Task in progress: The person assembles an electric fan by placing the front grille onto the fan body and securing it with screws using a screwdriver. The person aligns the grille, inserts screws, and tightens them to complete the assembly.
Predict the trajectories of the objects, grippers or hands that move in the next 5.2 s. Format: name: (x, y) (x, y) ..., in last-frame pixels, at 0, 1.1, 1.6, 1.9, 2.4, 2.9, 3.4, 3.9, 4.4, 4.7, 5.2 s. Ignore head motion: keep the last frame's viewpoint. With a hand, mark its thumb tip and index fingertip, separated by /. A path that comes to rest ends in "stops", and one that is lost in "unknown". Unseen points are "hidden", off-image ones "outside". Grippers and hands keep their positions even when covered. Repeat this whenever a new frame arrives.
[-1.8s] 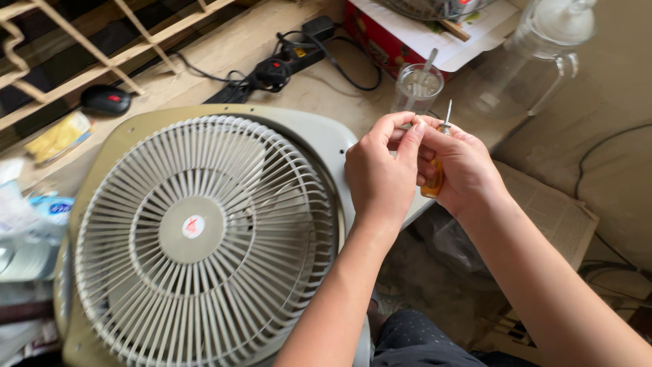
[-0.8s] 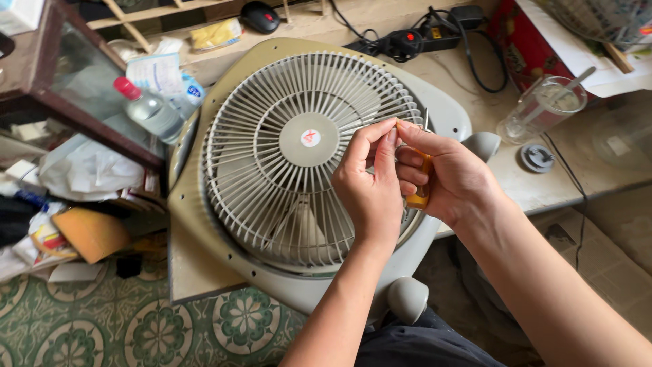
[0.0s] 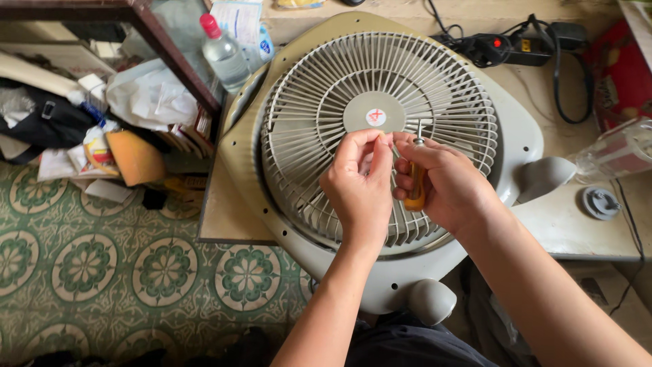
orange-handled screwdriver: (417, 165) (303, 197) (263, 196) (259, 188) (260, 178) (258, 168) (256, 158) (258, 156) (263, 150) (270, 151) (276, 147)
small metal screw: (387, 138) (263, 185) (230, 188) (223, 180) (224, 171) (232, 163) hidden hidden hidden hidden hidden
left hand: (383, 137)/(380, 135) (262, 189)/(260, 184) (226, 193)/(225, 187) (218, 184)/(219, 179) (225, 175)/(222, 173) (238, 172)/(236, 173) (231, 167)/(230, 167) (231, 164)/(233, 165) (228, 150)/(226, 148) (239, 146)/(237, 143) (241, 143)/(239, 142)
right hand: (402, 143)/(392, 139) (289, 193)/(294, 187) (248, 196)/(257, 189) (246, 193)/(256, 183) (244, 183)/(260, 168) (242, 172)/(256, 158) (240, 163)/(253, 150) (243, 161)/(256, 148) (248, 155)/(262, 143) (255, 155)/(268, 142) (262, 152)/(273, 140)

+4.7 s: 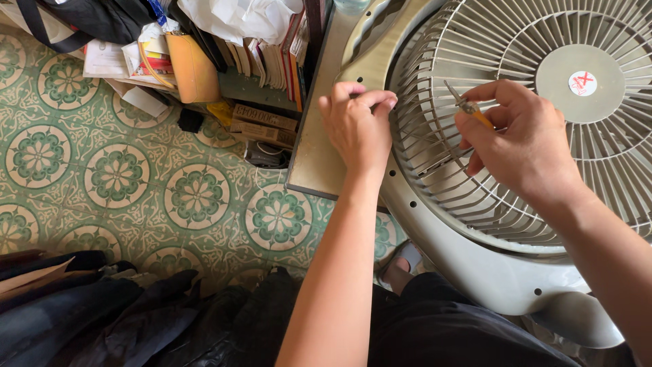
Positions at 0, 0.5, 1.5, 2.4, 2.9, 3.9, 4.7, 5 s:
left hand: (390, 99)/(389, 95) (392, 96)/(391, 94) (383, 98)/(383, 105) (385, 88)/(385, 97) (379, 92)/(384, 101) stops

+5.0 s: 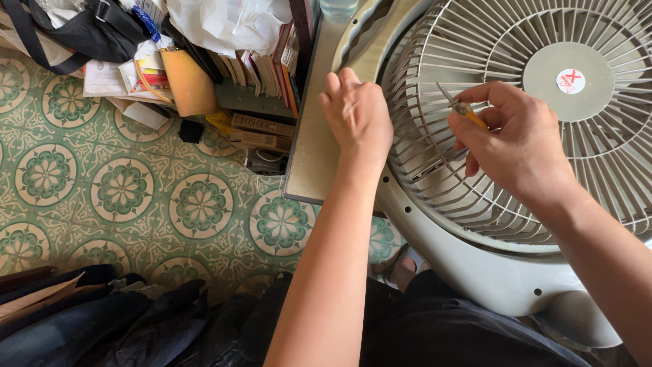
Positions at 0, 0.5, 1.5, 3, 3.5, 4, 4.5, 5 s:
orange-handled screwdriver: (472, 117) (474, 100) (426, 62) (384, 77) stops
left hand: (370, 99)/(374, 107) (363, 102)/(358, 88) (381, 134)/(359, 106) (384, 142)/(352, 102) stops
right hand: (454, 120)/(459, 104) (457, 109)/(460, 83) (428, 72)/(422, 47) (387, 83)/(374, 67) (388, 81)/(376, 65) (386, 83)/(373, 68) stops

